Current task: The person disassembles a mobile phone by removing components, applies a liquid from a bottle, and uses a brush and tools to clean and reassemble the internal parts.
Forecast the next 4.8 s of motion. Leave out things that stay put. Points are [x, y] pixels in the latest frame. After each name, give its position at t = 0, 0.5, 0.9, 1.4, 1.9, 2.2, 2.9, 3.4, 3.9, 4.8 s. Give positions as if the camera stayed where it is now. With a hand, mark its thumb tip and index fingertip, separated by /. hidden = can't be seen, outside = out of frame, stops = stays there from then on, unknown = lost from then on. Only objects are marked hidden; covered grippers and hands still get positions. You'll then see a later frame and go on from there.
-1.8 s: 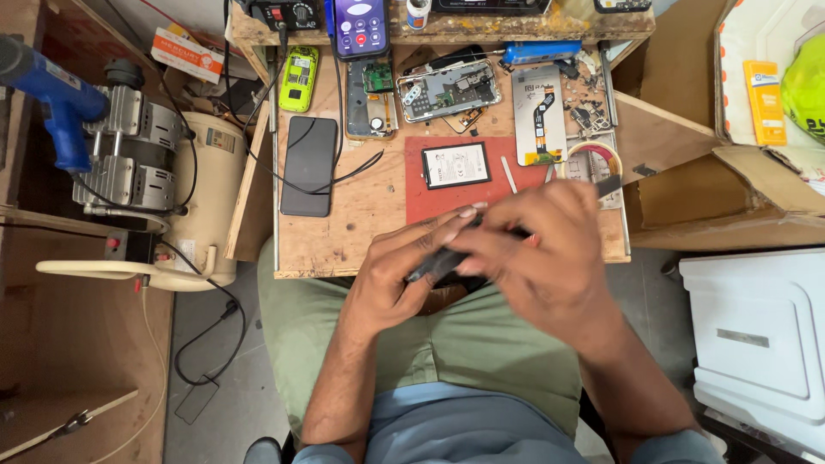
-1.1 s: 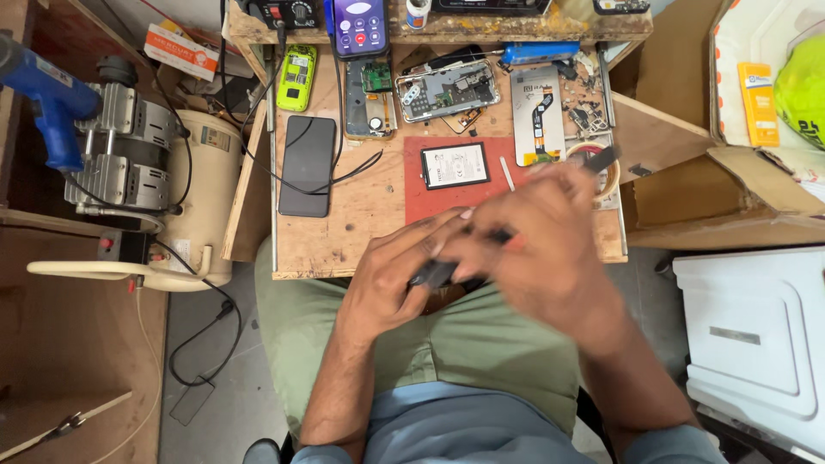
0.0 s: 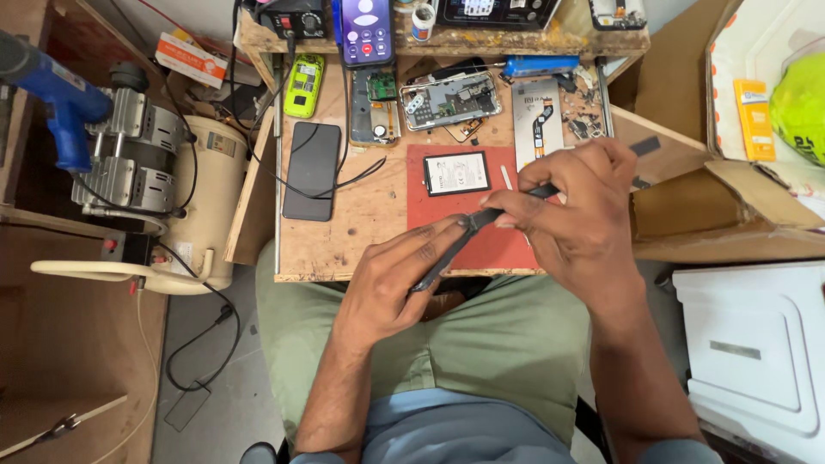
opened black phone body: [445, 258] [428, 263] [413, 267] [453, 239] [459, 233] [445, 212] [445, 218] [437, 222] [437, 223] [448, 229]
black cleaning brush: [554, 188] [517, 235] [523, 212] [551, 245] [545, 220] [519, 211] [498, 223] [561, 197] [563, 204] [544, 229]
left hand: [437, 267]/[455, 224] [445, 274]/[462, 235] [421, 265]/[429, 229] [436, 254]/[448, 219] [430, 251]/[455, 221] [409, 248]/[424, 218] [405, 254]/[420, 228] [408, 245]/[415, 228] [400, 245]/[410, 228] [399, 245]/[416, 235]
right hand: [484, 223]/[480, 208] [466, 256]/[459, 250] [510, 244]/[501, 210] [520, 227]/[516, 208] [514, 233]/[491, 207] [455, 234]/[443, 214] [448, 252]/[431, 231] [495, 204]/[486, 180] [483, 211]/[477, 185] [474, 247]/[465, 213]

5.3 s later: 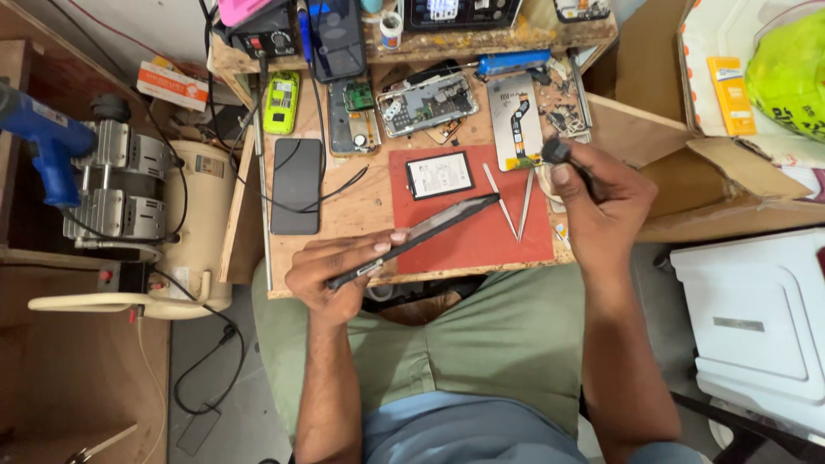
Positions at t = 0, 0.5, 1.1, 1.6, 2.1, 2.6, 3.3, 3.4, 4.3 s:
opened black phone body: [415, 238] [431, 227] [427, 244] [405, 262] [400, 267] [409, 244] [437, 233] [440, 228] [432, 245]
black cleaning brush: [576, 169] [526, 194] [511, 248] [473, 250] [472, 247] [488, 235] [500, 228] [514, 226] [492, 225]
left hand: [377, 258]/[380, 246] [394, 256]/[393, 219] [412, 257]/[444, 216] [422, 252]/[434, 219] [423, 265]/[437, 229] [392, 243]/[403, 218] [409, 251]/[437, 220] [409, 253]/[438, 220] [414, 259]/[429, 233]
right hand: [542, 171]/[551, 142] [492, 208]/[517, 166] [475, 275]/[480, 210] [418, 266]/[417, 256] [423, 265]/[415, 261] [475, 261]/[473, 228] [486, 226]/[476, 200] [473, 229]/[465, 214] [419, 270]/[420, 239]

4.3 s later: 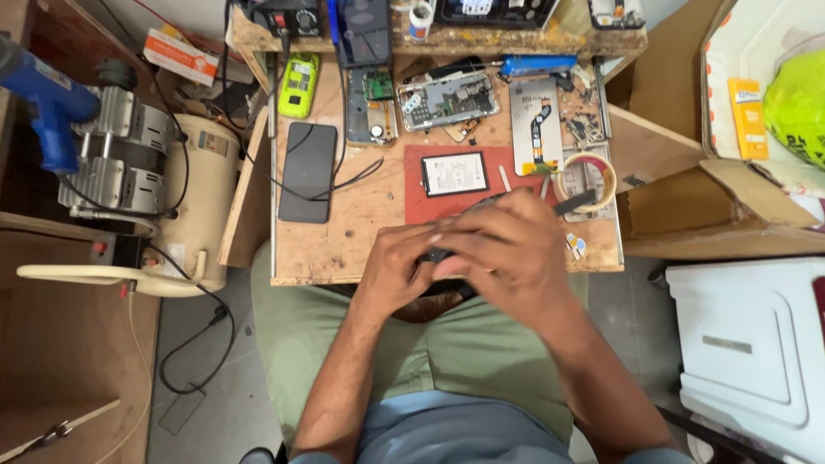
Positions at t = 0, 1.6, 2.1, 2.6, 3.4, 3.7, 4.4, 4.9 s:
opened black phone body: [449, 241] [486, 263] [465, 228] [443, 178] [433, 211] [433, 216] [434, 228] [430, 231]
black cleaning brush: [522, 226] [458, 181] [417, 162] [353, 205] [363, 257] [366, 263] [283, 284] [243, 292]
clear plastic bottle with white cap: hidden hidden hidden [664, 125] [459, 365] [453, 358] [530, 314] [549, 302]
left hand: [429, 255]/[447, 229] [461, 264]/[476, 253] [425, 241]/[450, 220] [401, 217]/[426, 184] [401, 253]/[424, 225] [396, 256]/[421, 229] [389, 254]/[407, 238] [382, 260]/[396, 244]

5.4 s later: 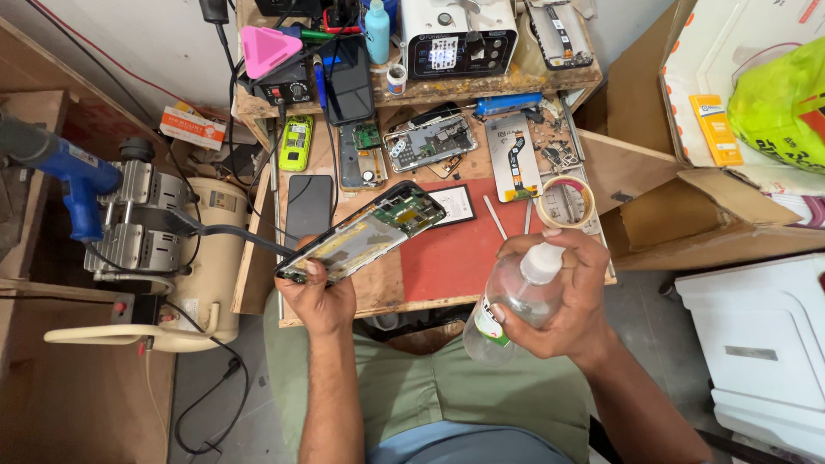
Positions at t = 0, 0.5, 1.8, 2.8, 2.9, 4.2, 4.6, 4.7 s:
opened black phone body: [363, 235] [393, 220] [373, 238] [419, 242] [434, 247] [437, 253] [439, 250] [425, 265]
black cleaning brush: [219, 232] [261, 243] [233, 246] [312, 203] [334, 192] [471, 255] [465, 257] [493, 230]
clear plastic bottle with white cap: [513, 304] [448, 353] [603, 25] hidden hidden hidden hidden hidden
left hand: [313, 265]/[320, 245] [367, 253]/[364, 238] [354, 258]/[352, 243] [384, 260]/[400, 237] [403, 257]/[415, 241] [408, 278]/[417, 257] [410, 291]/[418, 267] [402, 285]/[417, 262]
right hand: [499, 306]/[552, 238] [431, 359]/[444, 285] [636, 30]/outside unknown

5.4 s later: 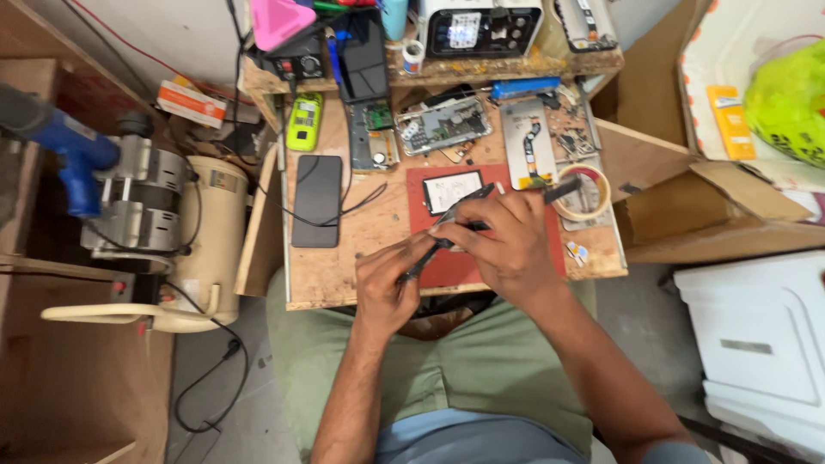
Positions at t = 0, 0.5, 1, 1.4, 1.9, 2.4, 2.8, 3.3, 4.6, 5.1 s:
opened black phone body: [445, 232] [436, 245] [459, 228] [445, 243] [444, 256] [457, 240] [458, 254] hidden [431, 264] [433, 274]
black cleaning brush: [505, 217] [535, 202] [505, 234] [536, 213] [563, 190] [532, 220] [512, 235] [522, 242] [520, 209] [534, 223]
left hand: [411, 263]/[427, 235] [407, 264]/[420, 240] [410, 264]/[425, 246] [406, 261]/[423, 243] [406, 271]/[410, 259] [420, 265]/[413, 227] [456, 267]/[468, 222] [444, 267]/[456, 232] [418, 272]/[439, 236] [421, 277]/[450, 233]
right hand: [443, 247]/[424, 239] [461, 232]/[454, 225] [446, 258]/[428, 247] [476, 231]/[461, 226] [537, 189]/[536, 168] [490, 229]/[499, 211] [487, 267]/[486, 213] [452, 276]/[444, 265] [460, 251]/[439, 248] [473, 256]/[453, 251]

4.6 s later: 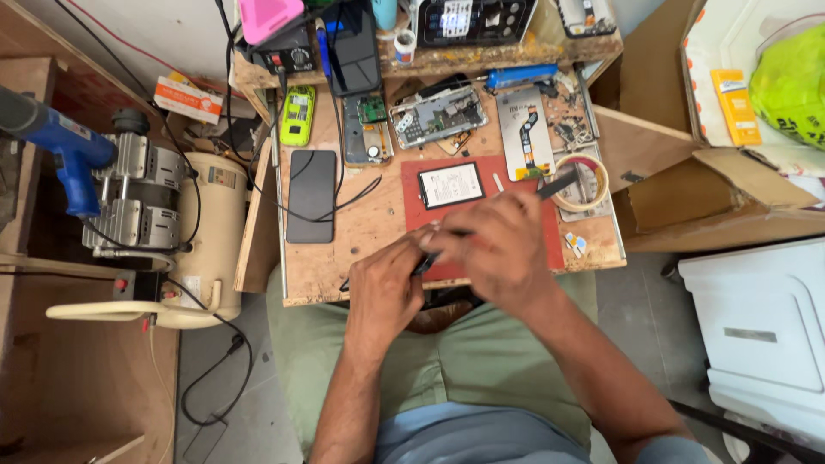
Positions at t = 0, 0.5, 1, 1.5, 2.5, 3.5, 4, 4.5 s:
opened black phone body: [423, 264] [423, 275] [426, 254] [425, 255] [427, 264] [426, 284] [395, 257] [443, 242]
black cleaning brush: [509, 210] [522, 225] [517, 246] [516, 237] [518, 228] [534, 230] [480, 265] [537, 240]
left hand: [410, 273]/[431, 237] [412, 278]/[440, 234] [403, 269]/[429, 226] [408, 265]/[425, 225] [412, 271]/[432, 230] [422, 278]/[441, 255] [387, 255]/[387, 232] [424, 255]/[432, 234]
right hand: [449, 252]/[428, 249] [462, 257]/[441, 253] [450, 276]/[427, 264] [442, 273]/[425, 263] [447, 264]/[434, 256] [472, 255]/[455, 247] [460, 276]/[453, 259] [494, 251]/[487, 236]

